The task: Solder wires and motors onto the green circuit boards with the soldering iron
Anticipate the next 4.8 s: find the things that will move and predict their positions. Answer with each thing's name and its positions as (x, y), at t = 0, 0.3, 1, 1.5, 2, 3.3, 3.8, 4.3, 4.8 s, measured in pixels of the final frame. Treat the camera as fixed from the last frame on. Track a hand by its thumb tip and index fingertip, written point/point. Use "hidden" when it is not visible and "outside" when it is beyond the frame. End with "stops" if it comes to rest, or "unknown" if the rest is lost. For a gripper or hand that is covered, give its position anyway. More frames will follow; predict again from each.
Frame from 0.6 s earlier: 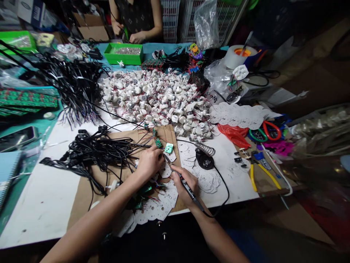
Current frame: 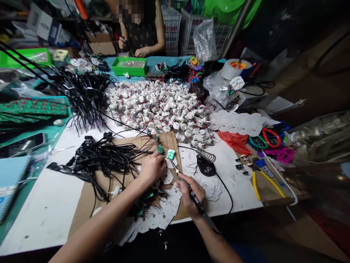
soldering iron: (192, 195) (195, 195) (194, 188) (196, 188) (194, 190) stops
left hand: (163, 161)/(164, 164) (165, 159)/(163, 161) (168, 130)/(166, 126) (162, 118)/(165, 116) (154, 149)/(153, 140) (166, 160)/(167, 162) stops
right hand: (182, 182)/(178, 174) (186, 183)/(182, 175) (189, 181)/(185, 174) (190, 181)/(185, 173) (188, 180)/(184, 173) (186, 182)/(182, 174) (183, 180)/(179, 173) stops

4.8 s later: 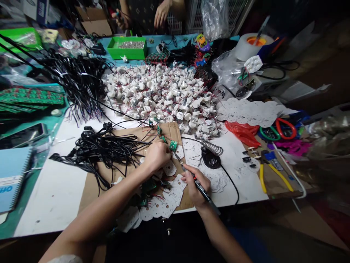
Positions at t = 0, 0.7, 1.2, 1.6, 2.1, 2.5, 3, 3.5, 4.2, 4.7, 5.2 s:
soldering iron: (198, 186) (197, 185) (198, 185) (199, 187) (194, 160) (187, 153) (190, 161) (181, 171) (194, 185) (201, 186) (200, 186)
green circuit board with wires: (173, 146) (173, 146) (173, 146) (173, 145) (172, 145) (173, 146) (173, 145) (174, 138) (174, 136) (174, 135) (153, 134)
green circuit board with wires: (164, 139) (164, 139) (164, 139) (164, 139) (164, 139) (164, 139) (164, 139) (162, 134) (163, 133) (163, 131) (166, 127)
green circuit board with wires: (159, 130) (159, 130) (159, 130) (159, 130) (159, 130) (159, 130) (159, 130) (159, 130) (159, 130) (159, 130) (155, 119)
left hand: (167, 152)/(168, 154) (167, 152)/(168, 154) (167, 152)/(168, 153) (166, 155)/(167, 157) (170, 160)/(166, 160) (165, 161)/(159, 165) (156, 149)/(153, 156) (151, 149)/(153, 137) (156, 148)/(163, 142) (151, 142)/(154, 138) (152, 139)/(153, 123)
right hand: (187, 171)/(183, 165) (186, 172)/(182, 166) (188, 173)/(184, 166) (188, 172)/(187, 165) (190, 154)/(186, 144) (188, 147)/(184, 137) (193, 150)/(183, 142) (179, 165)/(170, 160) (186, 177)/(182, 170) (192, 179)/(189, 172) (191, 178)/(188, 172)

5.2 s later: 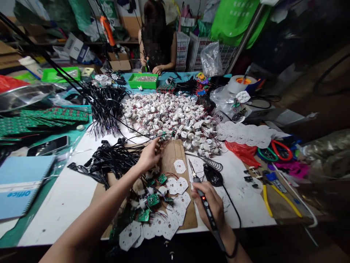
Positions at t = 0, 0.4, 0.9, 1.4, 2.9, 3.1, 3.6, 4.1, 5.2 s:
soldering iron: (203, 199) (204, 199) (207, 203) (246, 219) (242, 212) (239, 212) (226, 211) (200, 198) (200, 197)
green circuit board with wires: (161, 149) (168, 152) (178, 156) (177, 160) (180, 162) (179, 163) (162, 176) (163, 177) (164, 178)
green circuit board with wires: (172, 144) (174, 142) (177, 138) stops
green circuit board with wires: (163, 136) (158, 127) (165, 136) stops
left hand: (159, 154)/(161, 139) (156, 147)/(154, 138) (176, 157)/(174, 153) (170, 153)/(171, 154) (184, 156)/(185, 152) (184, 157)/(185, 153) (173, 168)/(170, 168) (172, 168)/(171, 170) (171, 169)/(171, 171)
right hand: (195, 191)/(192, 185) (195, 191)/(192, 186) (199, 194)/(196, 189) (233, 199)/(226, 191) (228, 192)/(222, 187) (224, 192)/(219, 187) (210, 191)/(205, 186) (187, 181)/(184, 175) (189, 184)/(185, 178)

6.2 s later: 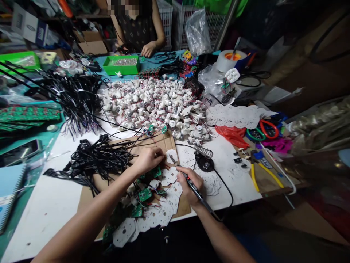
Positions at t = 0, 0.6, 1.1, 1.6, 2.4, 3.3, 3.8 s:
soldering iron: (192, 186) (192, 185) (189, 185) (190, 184) (189, 185) (190, 184) (218, 195)
left hand: (162, 156)/(163, 158) (164, 155)/(164, 157) (164, 155)/(165, 157) (163, 155)/(164, 157) (163, 154)/(163, 157) (162, 154)/(164, 156) (185, 142)/(185, 140)
right hand: (180, 173)/(176, 168) (179, 171)/(176, 167) (177, 171)/(173, 167) (180, 172)/(175, 166) (177, 171)/(172, 168) (181, 173)/(176, 167) (208, 185)/(205, 179)

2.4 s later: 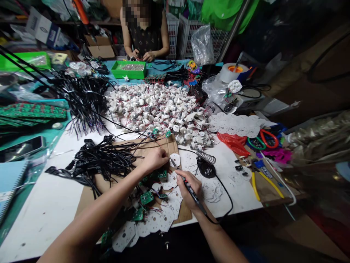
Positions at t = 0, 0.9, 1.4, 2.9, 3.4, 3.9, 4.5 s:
soldering iron: (191, 190) (193, 189) (221, 201) (195, 193) (192, 191) (190, 192) (194, 192)
left hand: (165, 158)/(166, 160) (165, 157)/(166, 159) (188, 147)/(187, 145) (169, 158)/(169, 158) stops
right hand: (179, 175)/(175, 172) (184, 178)/(179, 171) (211, 191)/(210, 184) (185, 180)/(181, 173) (182, 178)/(178, 172) (181, 178)/(176, 173) (183, 179)/(180, 172)

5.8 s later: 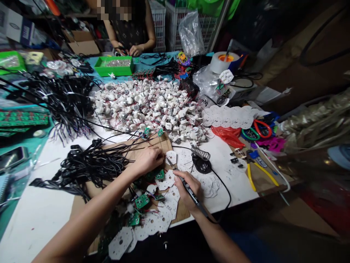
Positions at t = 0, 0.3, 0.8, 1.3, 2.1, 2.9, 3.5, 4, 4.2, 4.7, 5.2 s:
soldering iron: (189, 190) (188, 191) (188, 191) (188, 184) (186, 175) (175, 184) (179, 183) (185, 188) (185, 188) (191, 199) (236, 197)
green circuit board with wires: (160, 175) (160, 174) (160, 174) (156, 187) (153, 183) stops
green circuit board with wires: (161, 132) (161, 132) (161, 132) (161, 132) (161, 132) (161, 132) (158, 132) (162, 144) (162, 141) (151, 135) (151, 135)
green circuit board with wires: (147, 131) (147, 131) (147, 131) (147, 131) (147, 131) (148, 132) (149, 134) (153, 144) (153, 147) (156, 148) (159, 155)
left hand: (160, 158)/(161, 159) (160, 157)/(161, 159) (161, 158)/(162, 159) (159, 173)/(164, 177) (140, 154)/(141, 153) (142, 139)/(141, 140) (134, 136)/(135, 132) (146, 154)/(144, 155) (145, 147)/(143, 152) (152, 142)/(150, 146) (164, 144)/(161, 146)
right hand: (178, 177)/(173, 172) (177, 177)/(171, 174) (179, 178)/(174, 172) (181, 172)/(177, 164) (187, 163)/(177, 157) (170, 176)/(161, 171) (173, 174)/(164, 169) (178, 176)/(168, 172) (179, 176)/(169, 172) (179, 187)/(174, 181) (221, 179)/(216, 173)

